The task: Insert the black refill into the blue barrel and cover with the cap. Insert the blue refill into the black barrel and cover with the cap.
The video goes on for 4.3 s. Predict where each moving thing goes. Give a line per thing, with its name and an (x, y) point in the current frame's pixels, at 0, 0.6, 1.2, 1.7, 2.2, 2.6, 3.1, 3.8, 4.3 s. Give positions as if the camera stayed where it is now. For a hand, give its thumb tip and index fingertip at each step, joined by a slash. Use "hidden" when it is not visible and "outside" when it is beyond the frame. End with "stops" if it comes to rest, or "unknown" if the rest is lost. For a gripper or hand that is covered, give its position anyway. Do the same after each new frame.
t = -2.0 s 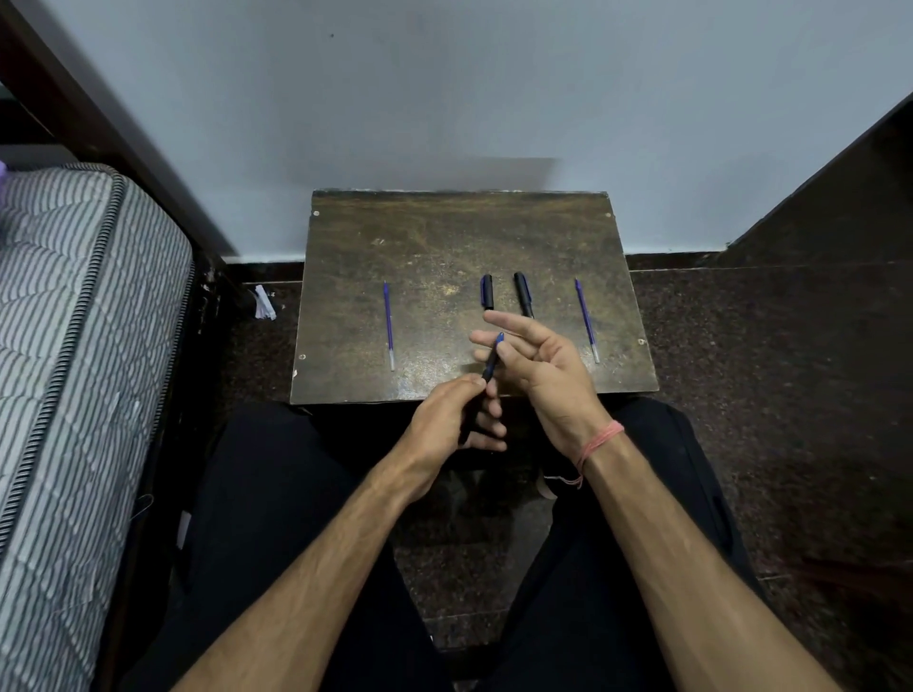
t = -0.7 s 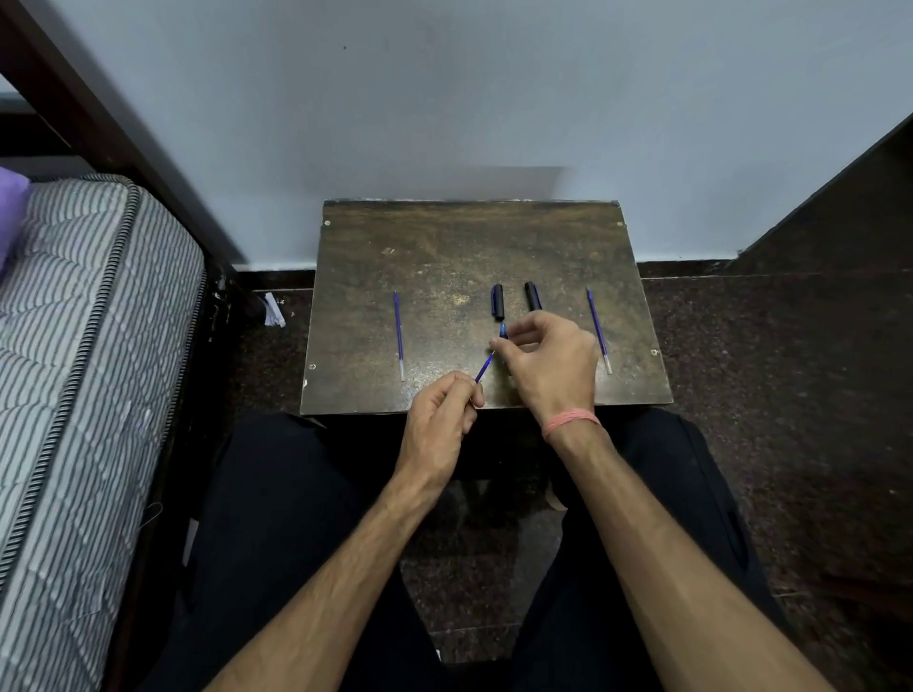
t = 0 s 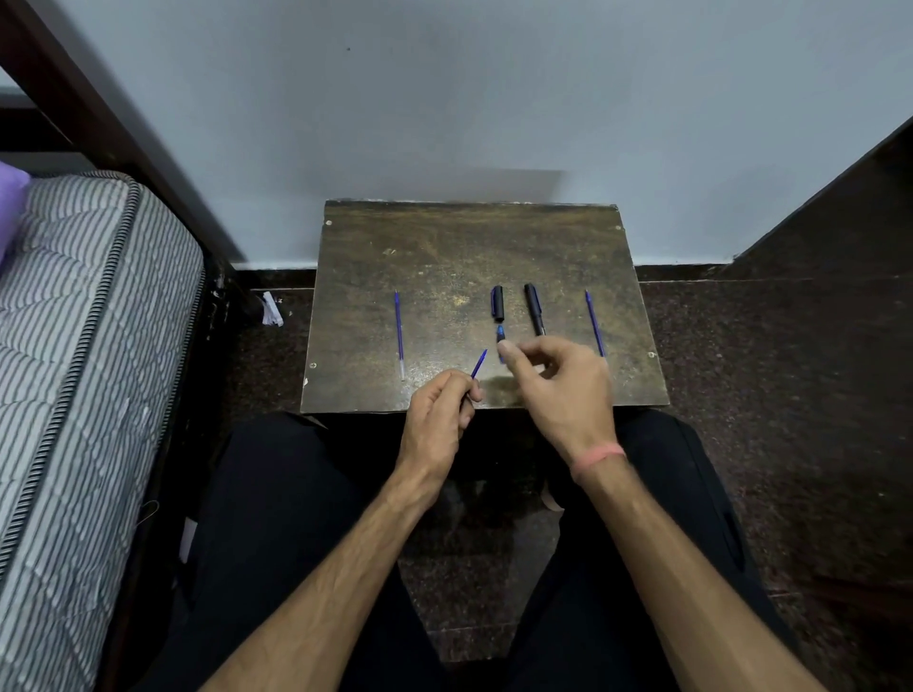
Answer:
black pen barrel: (462, 405) (473, 412) hidden hidden hidden (476, 419) (489, 411) (473, 392) hidden
blue pen refill: (476, 368) (502, 356) (511, 338) (511, 327) (514, 321) (620, 317) (615, 330) stops
left hand: (465, 384)/(479, 400) (476, 383)/(492, 408) (474, 387)/(491, 408) (478, 386)/(494, 407) (480, 384)/(500, 410) (474, 393)/(503, 398) (490, 385)/(503, 379) (488, 392)/(475, 378) (468, 406)/(453, 390)
right hand: (503, 344)/(509, 359) (493, 371)/(497, 367) (494, 369)/(491, 358) (490, 372)/(502, 365) (498, 367)/(510, 362) (619, 346)/(625, 342) (619, 357)/(623, 349) (504, 335)/(499, 332) (416, 322)/(425, 302)

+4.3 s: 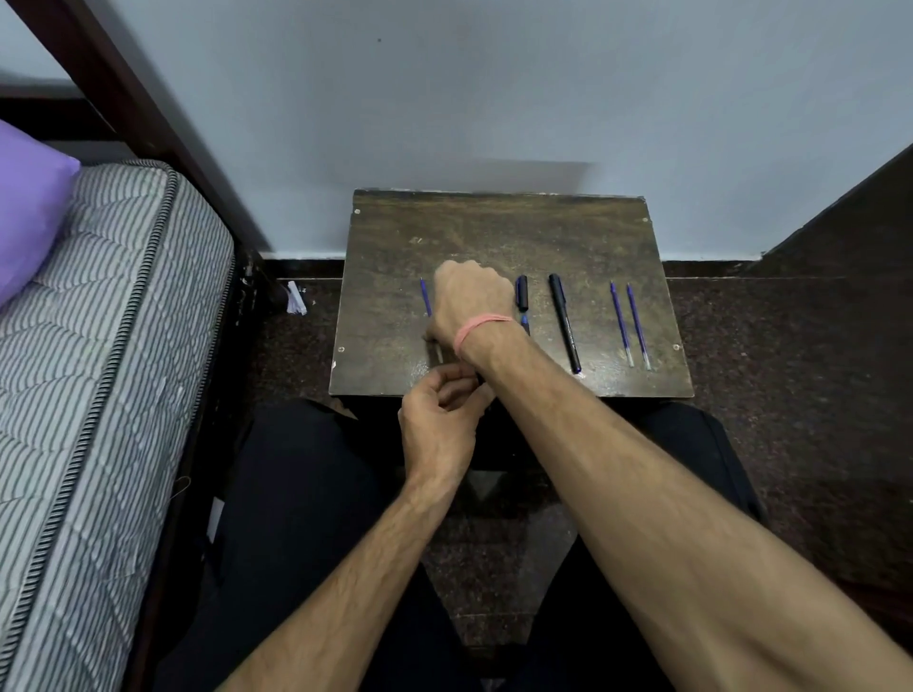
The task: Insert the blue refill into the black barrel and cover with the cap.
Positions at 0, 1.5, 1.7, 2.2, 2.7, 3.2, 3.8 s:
black pen barrel: hidden (518, 389) (517, 388) (519, 386) (506, 385) stops
pen grip section with blue tip: (525, 324) (525, 324) (525, 324) (525, 324) (525, 324) (524, 329) (563, 326)
blue pen refill: (427, 302) (575, 322) (567, 323) (544, 357) (532, 347) (511, 340) (530, 349)
left hand: (491, 393)/(477, 377) (535, 390)/(526, 373) (534, 390)/(529, 371) (534, 386)/(530, 370) (525, 372)/(530, 355) (508, 368)/(504, 355) (518, 376)/(513, 362)
right hand: (441, 310)/(450, 290) (553, 342)/(554, 331) (542, 348)/(546, 336) (544, 342)/(538, 335) (529, 352)/(529, 344) (524, 344)/(522, 337) (559, 334)/(553, 314)

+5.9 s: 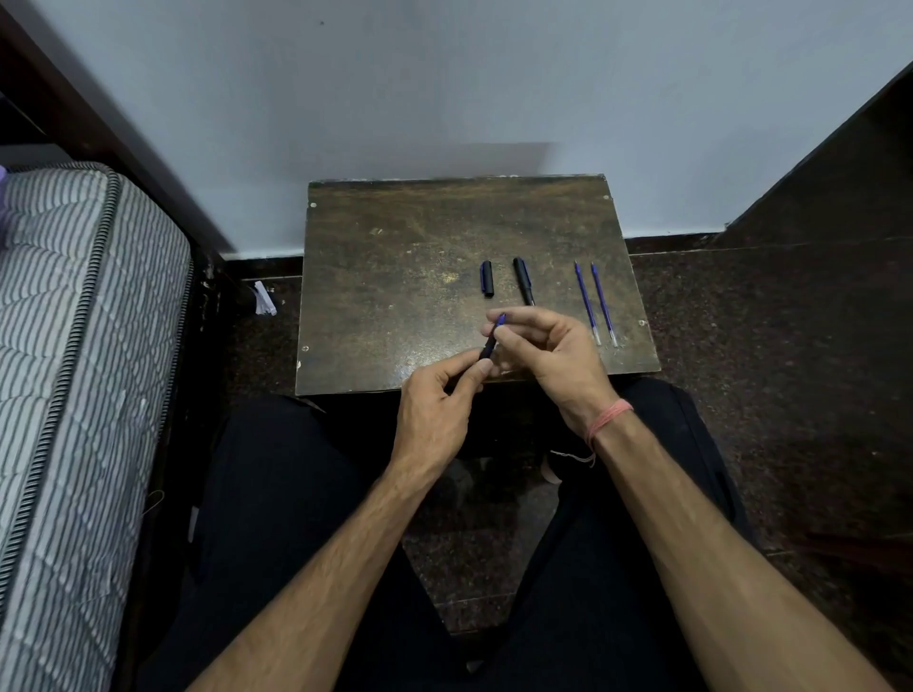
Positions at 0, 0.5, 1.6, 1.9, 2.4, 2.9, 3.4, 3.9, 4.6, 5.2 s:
black pen barrel: (458, 381) (460, 382) (461, 383) (459, 384) (455, 372) (443, 368) (469, 385) (465, 381) (470, 375) (457, 313)
pen grip section with blue tip: (495, 334) (500, 336) (491, 335) (486, 338) (478, 322) (454, 315) (503, 343) (497, 338) hidden hidden
dark pen cap with blue clip: (486, 278) (486, 278) (486, 278) (486, 278) (486, 278) (467, 309) (533, 296) (515, 308) (476, 327) (456, 260)
left hand: (485, 359)/(498, 341) (489, 362)/(501, 343) (481, 361)/(495, 356) (480, 365)/(483, 350) (474, 354)/(478, 343) (457, 347)/(460, 334) (493, 366)/(491, 347) (485, 364)/(491, 352) (473, 362)/(480, 347) (461, 286)/(462, 294)
right hand: (495, 334)/(492, 319) (487, 337)/(507, 331) (496, 330)/(483, 319) (478, 331)/(486, 325) (507, 275)/(499, 266) (466, 314)/(460, 300) (532, 304)/(526, 292) (514, 316)/(506, 302) (477, 306)/(471, 305) (512, 274)/(520, 256)

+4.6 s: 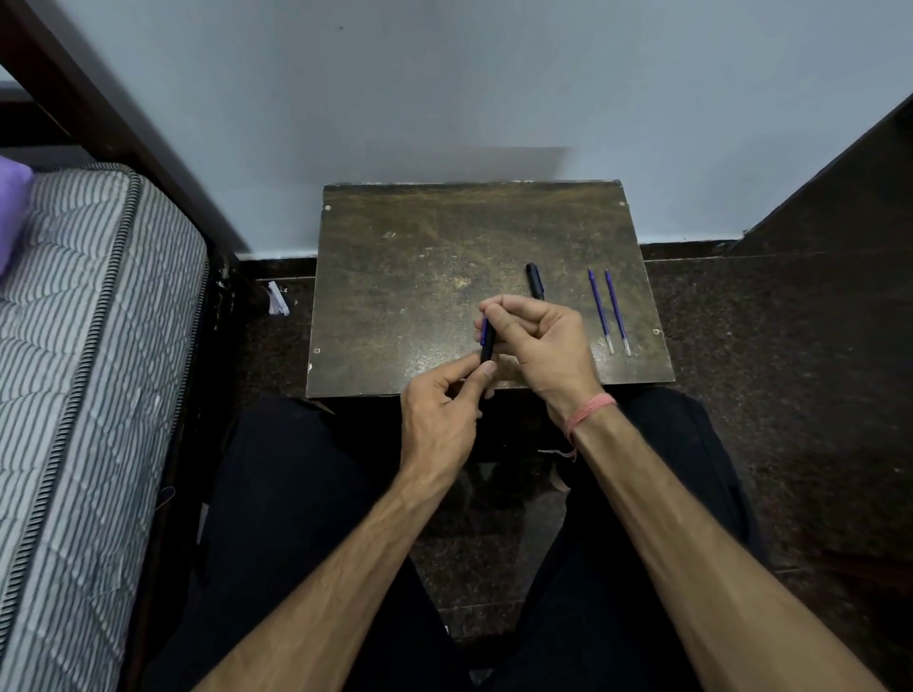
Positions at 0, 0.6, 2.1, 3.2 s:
black pen barrel: (481, 381) (470, 318) (481, 334) (481, 334)
dark pen cap with blue clip: (488, 332) (469, 265) (474, 285) (474, 285)
blue pen refill: (618, 312) hidden hidden (556, 290)
blue pen refill: (601, 311) hidden hidden (559, 288)
left hand: (484, 368)/(491, 352) (473, 291)/(475, 299) (508, 302)/(469, 307) (504, 305)/(470, 309)
right hand: (489, 312)/(484, 310) (525, 279)/(534, 262) (563, 297)/(576, 278) (555, 299)/(555, 296)

